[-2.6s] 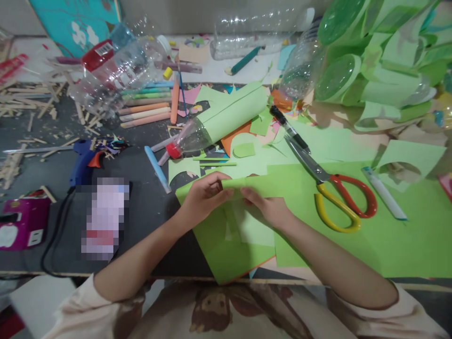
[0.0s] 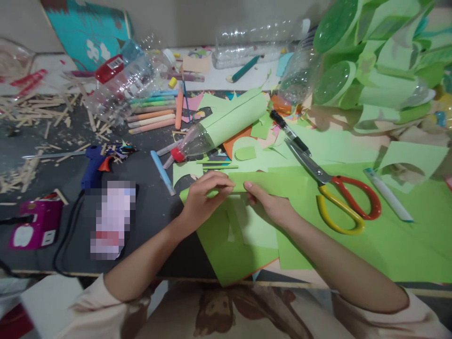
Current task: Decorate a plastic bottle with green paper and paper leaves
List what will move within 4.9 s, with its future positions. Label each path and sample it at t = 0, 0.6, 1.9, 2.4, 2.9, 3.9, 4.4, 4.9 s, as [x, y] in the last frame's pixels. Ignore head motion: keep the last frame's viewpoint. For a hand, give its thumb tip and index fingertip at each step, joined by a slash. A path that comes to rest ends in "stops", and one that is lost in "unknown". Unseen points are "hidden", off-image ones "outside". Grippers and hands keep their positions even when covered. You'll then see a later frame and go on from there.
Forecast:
green paper strip: [241, 182] [240, 183] [240, 183] [240, 183] [257, 166] [254, 170] [237, 164] [225, 169]
left hand: [235, 188]/[233, 190] [232, 188]/[232, 184] [229, 187]/[230, 187] [233, 187]/[231, 173] [236, 190]/[231, 177] [240, 198]/[247, 195] [228, 189]/[235, 181] [226, 193]/[232, 185]
right hand: [240, 181]/[252, 205] [238, 182]/[253, 205] [241, 179]/[249, 205] [241, 180]/[248, 205] [249, 179]/[250, 189] [261, 164]/[256, 176] [330, 206]/[324, 183] [332, 200]/[323, 176]

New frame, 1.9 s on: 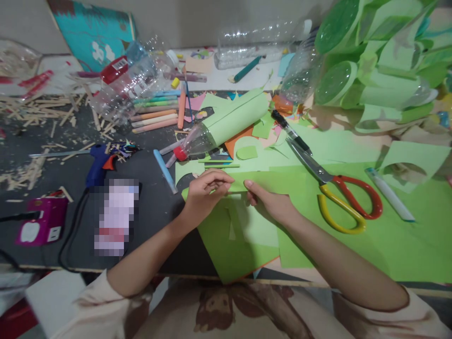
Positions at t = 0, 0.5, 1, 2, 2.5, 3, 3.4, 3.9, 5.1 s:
green paper strip: [241, 182] [241, 182] [258, 165] [255, 169] [238, 162] [227, 167] [228, 154] [232, 159] [253, 158]
scissors with red and yellow handles: [330, 182] [330, 182] [330, 182] [330, 182] [328, 182] [328, 181] [339, 185] [335, 213] [306, 217]
left hand: [230, 185]/[231, 185] [235, 185]/[233, 171] [237, 188]/[232, 175] [241, 196]/[248, 193] [230, 187]/[237, 180] [227, 190]/[234, 183] [232, 188]/[239, 171] [227, 191]/[240, 171] [239, 204]/[257, 184]
right hand: [242, 177]/[250, 204] [242, 179]/[249, 203] [251, 177]/[251, 188] [262, 163]/[257, 175] [331, 205]/[325, 182] [333, 200]/[325, 175] [333, 195]/[328, 178] [319, 224]/[314, 203] [292, 229]/[284, 204]

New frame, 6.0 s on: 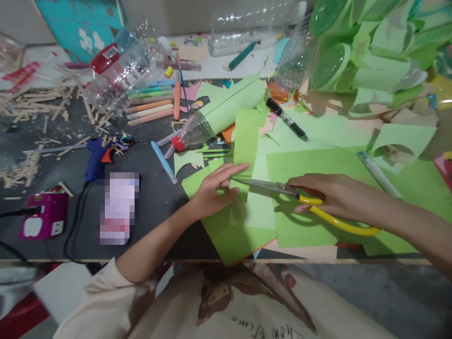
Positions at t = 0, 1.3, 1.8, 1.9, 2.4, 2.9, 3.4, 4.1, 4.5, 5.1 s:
green paper strip: [246, 143] [240, 173] [178, 136] [163, 127] [181, 143] [207, 151] [217, 152] [222, 162] [219, 170] [217, 171]
scissors with red and yellow handles: [302, 197] [342, 171] stops
red-capped plastic bottle wrapped in pale green paper: [222, 110] [222, 110] [223, 113] [233, 103] [311, 185] [278, 162] [276, 156] [281, 164] [280, 172] [278, 172]
left hand: [237, 188]/[250, 167] [238, 180]/[228, 166] unknown
right hand: [291, 207]/[285, 192] [257, 166]/[257, 169] [233, 122]/[206, 98] [240, 121]/[221, 90] [314, 195]/[307, 162] [263, 177]/[260, 150] [265, 173]/[260, 143] [268, 180]/[261, 157] [269, 186]/[262, 165] [267, 186]/[260, 166]

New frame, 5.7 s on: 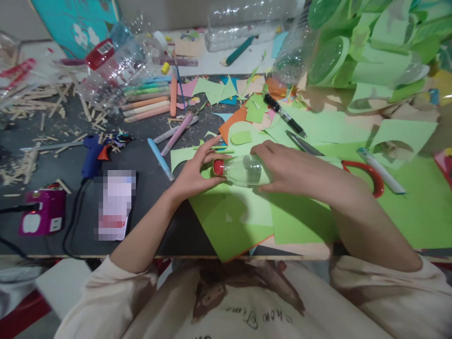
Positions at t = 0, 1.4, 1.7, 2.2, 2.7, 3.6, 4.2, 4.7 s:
left hand: [226, 182]/[222, 137] [227, 182]/[219, 136] [230, 183]/[221, 135] [218, 158]/[216, 155] [216, 162]/[214, 164] [216, 159]/[215, 161] [217, 159]/[212, 160] [219, 155]/[212, 159]
right hand: [259, 185]/[252, 163] [233, 184]/[235, 152] [233, 181]/[239, 161] [233, 176]/[239, 156] [232, 184]/[235, 164] [231, 178]/[235, 160] stops

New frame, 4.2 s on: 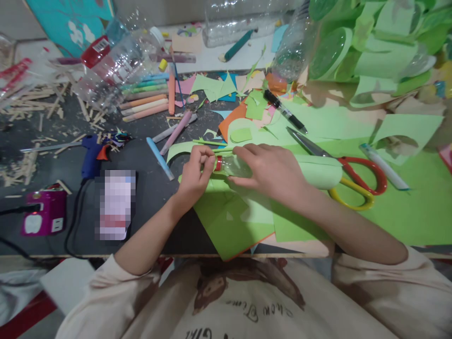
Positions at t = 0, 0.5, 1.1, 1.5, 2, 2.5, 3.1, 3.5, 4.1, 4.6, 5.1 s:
green paper strip: [216, 170] [215, 165] [216, 162] [217, 158] [217, 157] [217, 156] [217, 170] [216, 171] [218, 153] [214, 156] [211, 157]
left hand: [216, 157]/[211, 159] [218, 153]/[212, 157] [214, 159]/[213, 162] [218, 163]/[214, 163] [219, 164]/[209, 161] [217, 162]/[212, 164] [220, 158]/[214, 157] [221, 158]/[214, 162] [217, 153]/[218, 147] [213, 153]/[217, 142] [211, 153]/[220, 147]
right hand: [232, 175]/[236, 158] [232, 175]/[235, 159] [232, 174]/[237, 155] [231, 171]/[238, 151] [230, 171]/[239, 152] [231, 171]/[239, 152] [231, 175]/[236, 157] [231, 176]/[235, 161] [232, 167]/[239, 149] [230, 169]/[237, 146] [229, 173]/[232, 151]

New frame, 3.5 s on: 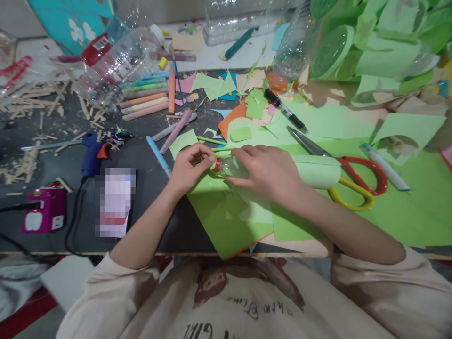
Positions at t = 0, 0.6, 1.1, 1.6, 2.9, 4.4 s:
green paper strip: [215, 170] [217, 152] [213, 154] [210, 155] [218, 165] [219, 166]
left hand: [220, 157]/[214, 161] [216, 151]/[218, 146] [212, 152]/[216, 141] [210, 152]/[219, 146] [219, 152]/[209, 156] [222, 155]/[209, 160]
right hand: [230, 175]/[235, 160] [232, 166]/[239, 148] [229, 168]/[237, 146] [228, 172]/[232, 151] [236, 171]/[236, 151] [233, 170]/[236, 151]

